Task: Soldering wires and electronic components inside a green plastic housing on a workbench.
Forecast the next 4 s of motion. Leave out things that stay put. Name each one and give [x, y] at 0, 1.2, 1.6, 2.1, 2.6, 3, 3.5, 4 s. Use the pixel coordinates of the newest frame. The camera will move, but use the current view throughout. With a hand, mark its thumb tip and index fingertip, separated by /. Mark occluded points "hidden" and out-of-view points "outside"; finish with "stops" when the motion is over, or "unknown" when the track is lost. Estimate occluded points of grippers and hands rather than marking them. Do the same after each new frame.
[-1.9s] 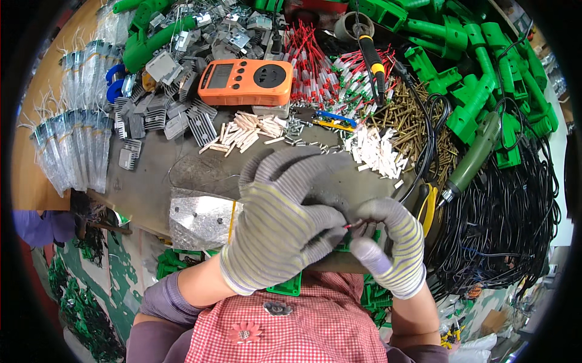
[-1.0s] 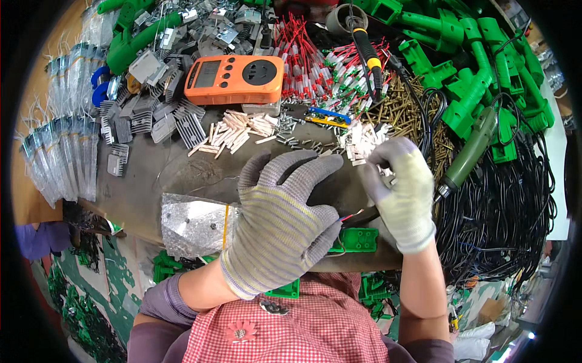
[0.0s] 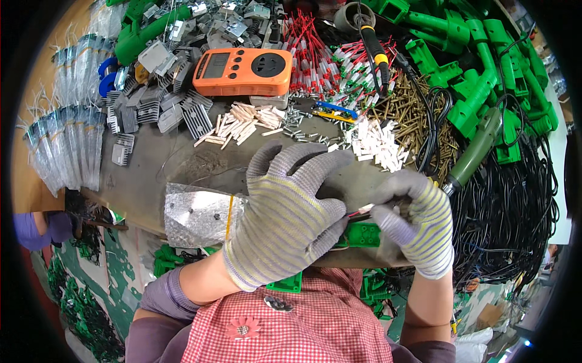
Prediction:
small white insulating sleeve: [366, 209] [362, 218] hidden hidden hidden [351, 224] [346, 221] [300, 170]
red wire: [352, 215] [355, 219] [354, 220] [356, 221] [350, 224] [345, 227] [361, 220] [294, 191]
left hand: [335, 224]/[327, 215] [342, 233]/[335, 217] [338, 232]/[337, 214] [345, 233]/[339, 221] [344, 238]/[338, 221] [336, 234]/[336, 220] [326, 235]/[324, 218] [257, 250]/[263, 181]
right hand: [378, 210]/[381, 195] [364, 228]/[370, 215] [365, 232]/[369, 224] [364, 227]/[367, 221] [357, 235]/[361, 230] [362, 234]/[363, 224] [354, 228]/[363, 215] [394, 202]/[385, 192]

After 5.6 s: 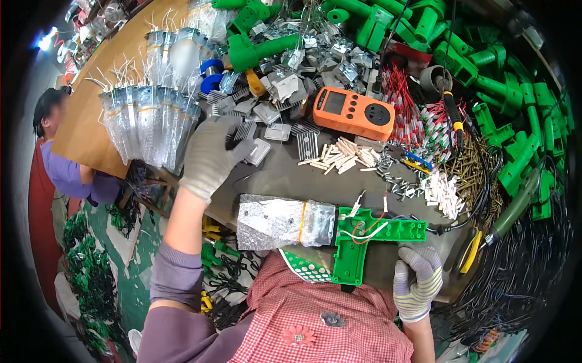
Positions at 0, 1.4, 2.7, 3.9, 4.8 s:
green plastic housing with bubble-wrapped metal plate: [353, 231] [347, 227] [352, 221] stops
gray finned metal heat sink: hidden [329, 267] [335, 265] [338, 256] [331, 259]
left hand: [244, 134]/[234, 118] [319, 283]/[332, 252] [311, 275]/[334, 245] [316, 275]/[335, 243] [304, 268]/[327, 243]
right hand: [401, 261]/[404, 254] [341, 290]/[349, 284] [350, 283]/[351, 275] stops

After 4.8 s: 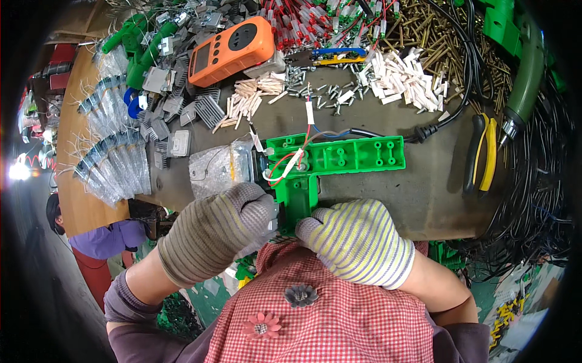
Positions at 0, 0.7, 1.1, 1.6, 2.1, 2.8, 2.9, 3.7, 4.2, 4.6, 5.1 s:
green plastic housing with bubble-wrapped metal plate: [294, 165] [293, 160] [319, 162] [323, 152] [320, 160] [288, 167] [288, 167] [288, 167] [280, 174] [277, 171] [271, 168]
gray finned metal heat sink: [271, 222] [266, 231] [263, 230] [259, 228] [255, 227] [255, 227] [255, 227] [255, 227] [255, 227] hidden hidden
metal and ceramic thermostat switch: hidden hidden hidden hidden hidden [160, 93] [149, 108] hidden hidden hidden hidden
thin white lead wire: hidden hidden hidden hidden hidden hidden hidden [270, 259] [367, 175] [322, 186] [326, 189]
left hand: [259, 237]/[267, 204] [271, 238]/[271, 209] [355, 283]/[398, 221] [371, 286]/[419, 212] [188, 103]/[148, 60] [169, 97]/[145, 90] [164, 106]/[128, 97] [184, 245]/[220, 236] [245, 210]/[223, 167] [294, 251]/[283, 206] [293, 249]/[289, 219]
right hand: [310, 241]/[311, 230] [310, 241]/[313, 232] [330, 236]/[314, 216] [317, 220]/[309, 175] [322, 238]/[325, 225] [182, 117]/[196, 86] [131, 73]/[165, 60] [330, 273]/[317, 260] [417, 231]/[418, 219] [418, 226]/[417, 214] [398, 218]/[397, 205]

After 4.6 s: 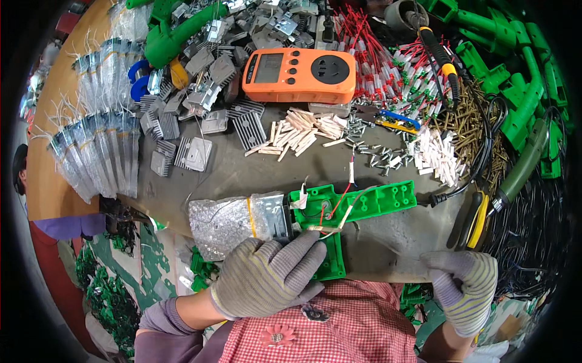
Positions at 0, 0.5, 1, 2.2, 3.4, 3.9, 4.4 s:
metal and ceramic thermostat switch: hidden hidden hidden hidden hidden [360, 299] [342, 262]
thin white lead wire: [350, 232] [350, 234] [324, 245] hidden [323, 244] hidden hidden
left hand: [311, 287]/[314, 248] [311, 286]/[316, 259] [301, 286]/[308, 261] [313, 284]/[324, 253] [310, 273]/[321, 272] [315, 275]/[325, 270] [316, 278]/[320, 273]
right hand: [434, 273]/[434, 264] [425, 268]/[426, 258] [386, 262]/[413, 269] [338, 248]/[317, 222] [335, 300]/[320, 299] [363, 308]/[350, 319] [338, 268]/[350, 237]

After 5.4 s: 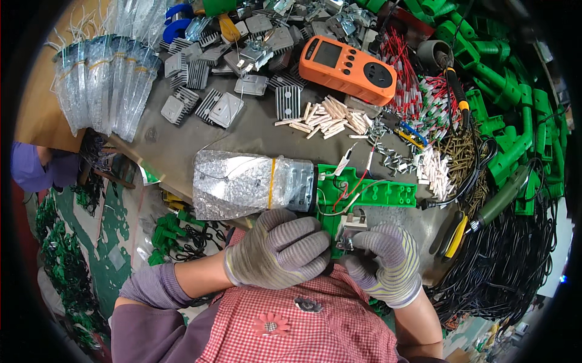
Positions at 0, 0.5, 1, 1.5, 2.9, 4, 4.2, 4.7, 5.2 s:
metal and ceramic thermostat switch: [352, 231] [360, 233] [335, 228] [335, 232] [332, 228] [339, 228] stops
black and yellow soldering iron: [457, 87] [457, 87] [457, 87] [457, 87] [458, 175] [431, 178] [422, 177] [419, 177] [418, 180]
thin silver solder wire: hidden hidden hidden hidden [267, 156] [313, 211] [315, 212] [222, 137] hidden
left hand: [311, 261]/[321, 255] [289, 234]/[287, 208] [312, 254]/[324, 204] [303, 252]/[321, 220] [328, 246]/[328, 208] [271, 206]/[299, 197] [274, 206]/[299, 197] [234, 170]/[234, 148] [325, 189]/[330, 149]
right hand: [340, 264]/[351, 241] [370, 268]/[385, 240] [339, 251]/[339, 242] [413, 215]/[410, 210] [481, 188]/[470, 172] [466, 150]/[444, 146] [463, 149]/[440, 145] [460, 150]/[437, 146] [458, 156]/[432, 153]

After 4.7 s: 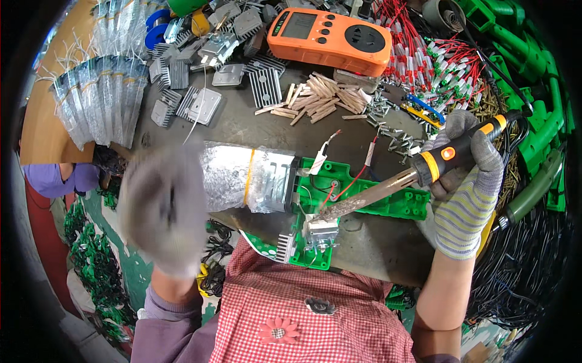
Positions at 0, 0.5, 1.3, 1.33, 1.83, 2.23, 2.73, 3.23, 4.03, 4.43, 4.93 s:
black and yellow soldering iron: [429, 166] [431, 168] [431, 173] [432, 173] [432, 177] [430, 173] [431, 171] [438, 175] [436, 193] [437, 195] [437, 201]
thin silver solder wire: [189, 136] hidden hidden hidden [199, 167] stops
short wire with white sleeve: [318, 162] [321, 160] [320, 195] [320, 195] [316, 201] [316, 213] hidden hidden [314, 202] hidden hidden
left hand: [208, 168]/[202, 146] [311, 183]/[305, 135] [306, 185]/[311, 180] [306, 186]/[311, 182] [305, 190]/[303, 190] [308, 208]/[307, 201] [301, 222]/[313, 213] [301, 215]/[313, 202] [311, 203]/[314, 193] [314, 200]/[311, 192] [318, 200]/[309, 192]
right hand: [483, 128]/[455, 124] [482, 137]/[451, 133] [484, 150]/[456, 141] [485, 151]/[457, 140] [489, 161]/[456, 145] [478, 142]/[451, 143] [476, 137]/[454, 138] [485, 145]/[466, 136] [486, 172]/[467, 163] [490, 176]/[468, 169] [487, 195]/[470, 172]

